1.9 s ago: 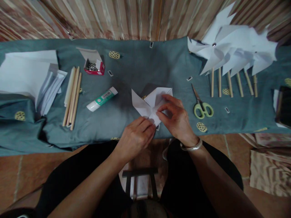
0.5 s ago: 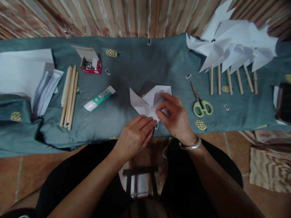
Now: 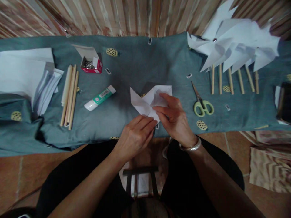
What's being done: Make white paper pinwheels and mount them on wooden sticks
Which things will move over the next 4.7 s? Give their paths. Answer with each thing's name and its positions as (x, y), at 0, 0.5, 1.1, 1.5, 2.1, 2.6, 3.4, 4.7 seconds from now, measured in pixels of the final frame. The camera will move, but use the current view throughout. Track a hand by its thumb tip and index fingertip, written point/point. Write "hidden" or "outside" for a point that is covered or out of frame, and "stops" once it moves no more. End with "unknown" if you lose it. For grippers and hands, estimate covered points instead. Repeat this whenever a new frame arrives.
left hand: (154, 129)/(158, 123) (153, 129)/(158, 124) (146, 121)/(150, 119) (147, 124)/(150, 122) (154, 124)/(157, 117) (153, 125)/(155, 118) (127, 112)/(136, 107) (149, 131)/(150, 130)
right hand: (160, 111)/(152, 110) (160, 119)/(147, 109) (163, 117)/(150, 109) (157, 118)/(147, 110) (160, 121)/(149, 108) (168, 97)/(166, 79) (167, 105)/(164, 99) (164, 119)/(162, 120)

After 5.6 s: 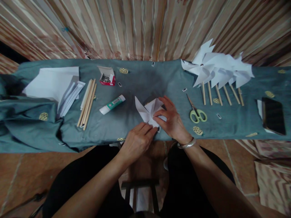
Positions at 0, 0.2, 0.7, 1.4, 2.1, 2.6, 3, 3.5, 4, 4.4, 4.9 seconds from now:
left hand: (154, 134)/(157, 130) (154, 134)/(157, 130) (154, 134)/(156, 130) (154, 134)/(157, 129) (153, 134)/(156, 130) (153, 134)/(156, 131) (152, 133)/(157, 130) (146, 125)/(149, 122) (145, 118)/(142, 113) (145, 114)/(149, 110) (136, 116)/(149, 110)
right hand: (155, 117)/(153, 119) (154, 117)/(154, 118) (154, 118)/(154, 116) (153, 117)/(152, 117) (158, 124)/(145, 117) (157, 125)/(145, 117) (158, 124)/(147, 118) (157, 126)/(148, 118) (158, 122)/(149, 118) (156, 124)/(149, 114) (148, 138)/(153, 111)

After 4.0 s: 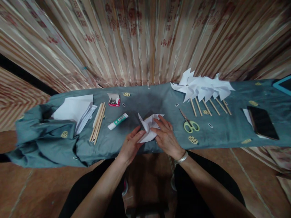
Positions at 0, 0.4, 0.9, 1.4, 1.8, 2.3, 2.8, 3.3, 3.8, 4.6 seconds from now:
white paper pinwheel: (150, 128) (149, 127) (149, 124) (147, 129) (148, 129) (145, 130) (144, 131) (144, 131) (141, 124) (151, 130)
left hand: (145, 131)/(143, 126) (144, 127)/(148, 124) (137, 128)/(147, 124) (150, 138)/(147, 129) (151, 140)/(150, 131) (148, 133)/(145, 129) (147, 132)/(145, 129) (147, 132)/(145, 128) (142, 127)/(140, 124) (150, 132)/(149, 128)
right hand: (158, 133)/(149, 130) (155, 135)/(148, 127) (148, 148)/(151, 125) (148, 151)/(147, 131) (152, 145)/(149, 131) (147, 149)/(145, 131) (148, 149)/(144, 131) (144, 154)/(143, 131) (154, 138)/(166, 115) (152, 133)/(155, 123)

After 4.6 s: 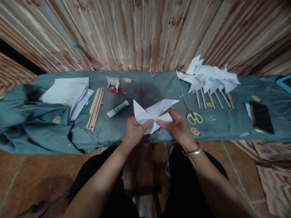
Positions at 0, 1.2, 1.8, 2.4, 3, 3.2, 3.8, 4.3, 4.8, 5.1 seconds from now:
white paper pinwheel: (155, 119) (159, 120) (157, 120) (156, 118) (126, 101) (101, 95) (74, 93) (80, 93) (82, 94) (84, 94)
left hand: (153, 120)/(152, 117) (159, 128)/(157, 123) (157, 122)/(155, 121) (156, 121)/(155, 119) (128, 103)/(125, 101) (103, 97)/(96, 93) (79, 97)/(67, 90) (83, 98)/(72, 89) (85, 97)/(76, 91) (86, 98)/(76, 91)
right hand: (157, 122)/(159, 112) (160, 120)/(163, 114) (159, 120)/(163, 117) (157, 120)/(161, 114) (156, 114)/(156, 113) (138, 107)/(137, 108) (110, 84)/(111, 86) stops

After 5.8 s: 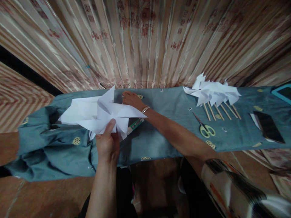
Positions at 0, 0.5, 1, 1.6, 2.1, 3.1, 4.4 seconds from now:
white paper pinwheel: (112, 116) (112, 116) (116, 115) (156, 118) (160, 116) (172, 120) (178, 126)
left hand: (115, 119)/(106, 112) (114, 119)/(107, 113) (118, 119)/(110, 114) (156, 120)/(150, 118) (162, 119)/(157, 116) (173, 123)/(171, 123) (180, 129)/(178, 129)
right hand: (123, 102)/(124, 104) (126, 99)/(126, 102) (143, 97)/(143, 101) (176, 128)/(174, 129) (175, 130)/(175, 133) (186, 132)/(183, 133) (184, 130)/(183, 130)

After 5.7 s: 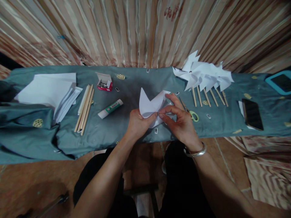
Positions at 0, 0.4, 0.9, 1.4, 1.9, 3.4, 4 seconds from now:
right hand: (160, 114)/(159, 115) (160, 114)/(159, 115) (160, 115)/(159, 115) (160, 115)/(159, 115) (160, 115)/(159, 116) (159, 115)/(170, 94) (158, 113)/(169, 95)

